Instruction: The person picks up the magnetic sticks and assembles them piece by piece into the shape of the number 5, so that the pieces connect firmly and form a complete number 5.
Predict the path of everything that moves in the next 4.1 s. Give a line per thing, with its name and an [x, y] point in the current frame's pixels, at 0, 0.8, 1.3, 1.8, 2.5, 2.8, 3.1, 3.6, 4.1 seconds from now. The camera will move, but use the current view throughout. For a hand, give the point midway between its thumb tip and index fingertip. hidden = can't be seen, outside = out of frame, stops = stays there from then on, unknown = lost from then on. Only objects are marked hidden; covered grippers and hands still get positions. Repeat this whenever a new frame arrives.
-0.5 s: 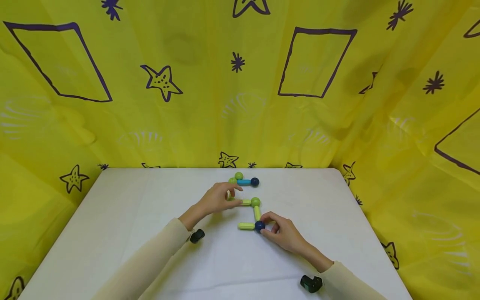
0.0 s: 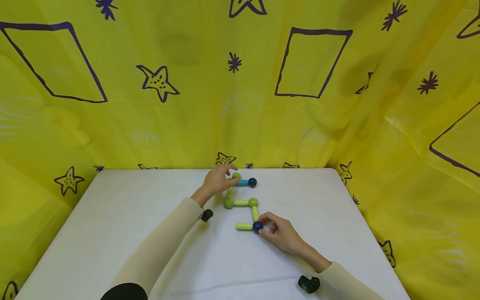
light green magnetic ball: [236, 176] [236, 175] [236, 175] [232, 173] [226, 196] [223, 213] [223, 222] [225, 224] [230, 227]
left hand: [242, 176] [242, 175] [242, 175] [239, 173] [231, 197] [227, 215] [228, 223] [231, 226] [235, 228]

